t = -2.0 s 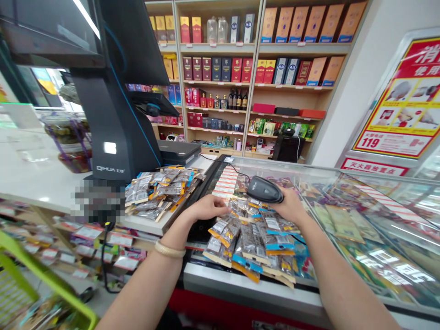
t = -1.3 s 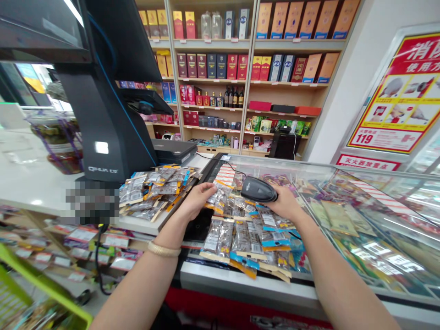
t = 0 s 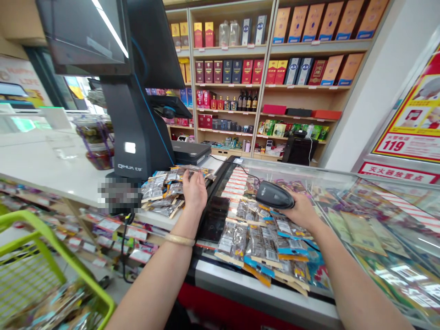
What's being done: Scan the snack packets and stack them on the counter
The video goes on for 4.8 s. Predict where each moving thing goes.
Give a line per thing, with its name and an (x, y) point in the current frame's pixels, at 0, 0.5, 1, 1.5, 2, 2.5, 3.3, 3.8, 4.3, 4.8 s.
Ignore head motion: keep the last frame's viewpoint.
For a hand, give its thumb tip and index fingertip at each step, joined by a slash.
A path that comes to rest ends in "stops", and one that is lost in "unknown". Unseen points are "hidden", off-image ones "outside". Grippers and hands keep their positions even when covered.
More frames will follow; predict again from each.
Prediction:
beige-edged snack packet: (228, 237) (228, 237) (228, 237) (235, 195) (241, 193) (199, 168) (187, 167) stops
blue-edged snack packet: hidden hidden hidden (236, 240) (236, 240) (236, 240) (236, 240) (235, 242) (234, 204) (239, 192)
left hand: (198, 171)/(188, 169) (201, 176)/(188, 166) (239, 217)/(232, 222) (233, 191)/(226, 194) (238, 193)/(231, 195) (200, 172)/(198, 177) (233, 190)/(231, 188) (240, 236)/(238, 222) (234, 189)/(225, 194) (232, 184)/(226, 188)

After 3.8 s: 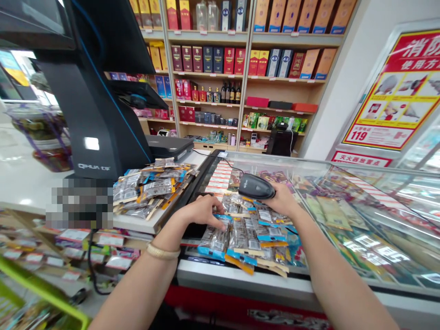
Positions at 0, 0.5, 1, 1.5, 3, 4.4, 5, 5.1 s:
blue-edged snack packet: (219, 237) (216, 200) (220, 187) (183, 165) hidden hidden hidden hidden
clear snack packet: hidden hidden hidden (234, 181) (228, 192) (171, 168) (165, 164) (165, 164)
left hand: (224, 230)/(222, 217) (216, 184)/(207, 190) (214, 179)/(208, 183) (182, 166)/(182, 168) (225, 204)/(229, 185) (183, 170)/(169, 161) (211, 185)/(212, 182) (221, 204)/(221, 202)

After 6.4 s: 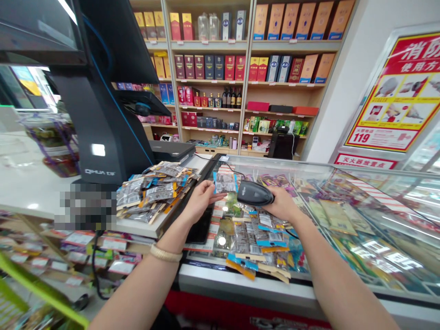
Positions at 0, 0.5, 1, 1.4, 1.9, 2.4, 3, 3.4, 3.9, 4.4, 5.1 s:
black handheld barcode scanner: (254, 194) (254, 195) (256, 194) (257, 193) (259, 189) (258, 186) (254, 195) (253, 198) (256, 195) (258, 191) (259, 189)
blue-edged snack packet: (225, 182) (227, 186) (173, 169) (162, 168) (162, 168) (162, 168) (162, 168) (162, 168) (162, 168) hidden hidden
beige-edged snack packet: hidden hidden hidden hidden hidden (244, 211) (230, 190) (228, 193) (180, 158) (157, 163) (157, 163)
left hand: (218, 186)/(212, 189) (222, 187)/(215, 191) (173, 172)/(172, 176) (171, 175)/(167, 172) (187, 175)/(179, 176) (238, 213)/(240, 208) (224, 190)/(222, 189) (223, 191)/(224, 188) (190, 173)/(177, 164) (190, 173)/(186, 167) (239, 221)/(232, 219)

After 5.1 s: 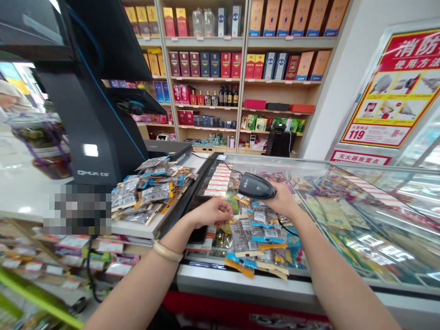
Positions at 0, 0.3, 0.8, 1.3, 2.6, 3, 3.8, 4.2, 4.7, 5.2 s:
black handheld barcode scanner: (256, 187) (257, 187) (255, 189) (257, 187) (259, 183) (264, 178) (264, 181) stops
beige-edged snack packet: (240, 236) (228, 195) (221, 185) (213, 177) (149, 161) hidden hidden hidden hidden hidden
orange-edged snack packet: hidden hidden hidden hidden hidden (238, 181) (235, 182) (235, 180) (185, 162) (169, 168)
left hand: (237, 219)/(230, 218) (217, 188)/(211, 191) (209, 181)/(203, 184) (201, 178)/(193, 180) (155, 160)/(142, 151) (234, 185)/(230, 181) (230, 182)/(231, 181) (231, 180)/(230, 178) (190, 165)/(188, 166) (182, 167)/(181, 165)
right hand: (260, 198)/(257, 192) (261, 198)/(255, 191) (259, 199)/(254, 192) (261, 198)/(255, 191) (262, 195)/(258, 188) (267, 189)/(263, 183) (268, 191)/(264, 184) stops

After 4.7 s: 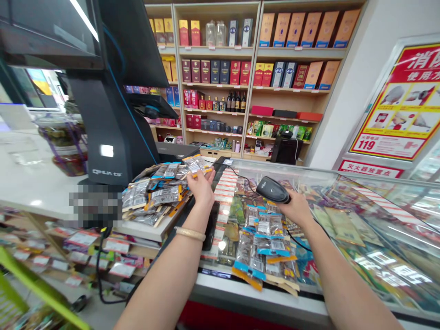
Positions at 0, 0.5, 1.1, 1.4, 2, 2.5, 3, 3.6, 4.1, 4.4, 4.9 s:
black handheld barcode scanner: (273, 191) (272, 190) (276, 186) (275, 185) (277, 184) (267, 191) (269, 191) (270, 192) (276, 184) stops
orange-edged snack packet: (197, 166) (181, 171) (181, 171) (181, 171) (181, 171) (181, 171) (181, 171) hidden hidden hidden hidden
blue-edged snack packet: hidden (269, 223) (269, 223) (270, 220) (245, 185) (241, 184) (214, 174) (175, 165) stops
blue-edged snack packet: hidden hidden hidden hidden (273, 236) (273, 236) (273, 236) (273, 236) (273, 236) (271, 235) (257, 222)
left hand: (199, 169)/(197, 169) (192, 170)/(191, 168) (268, 221)/(263, 209) (267, 226)/(264, 206) (244, 187)/(239, 185) (242, 186)/(237, 186) (224, 174)/(215, 174) (187, 163)/(182, 164) (257, 202)/(255, 196) (263, 241)/(260, 220) (256, 218)/(253, 215)

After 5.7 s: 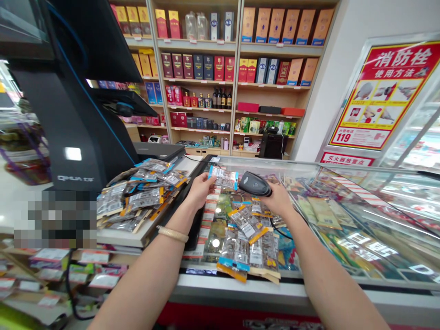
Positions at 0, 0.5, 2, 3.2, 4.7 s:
blue-edged snack packet: (223, 178) (188, 160) hidden hidden hidden
orange-edged snack packet: (247, 224) (247, 224) (235, 190) (220, 177) (143, 166)
left hand: (219, 177)/(215, 178) (193, 163)/(189, 165) (228, 185)/(221, 187) (215, 177)/(212, 180) (241, 205)/(235, 199)

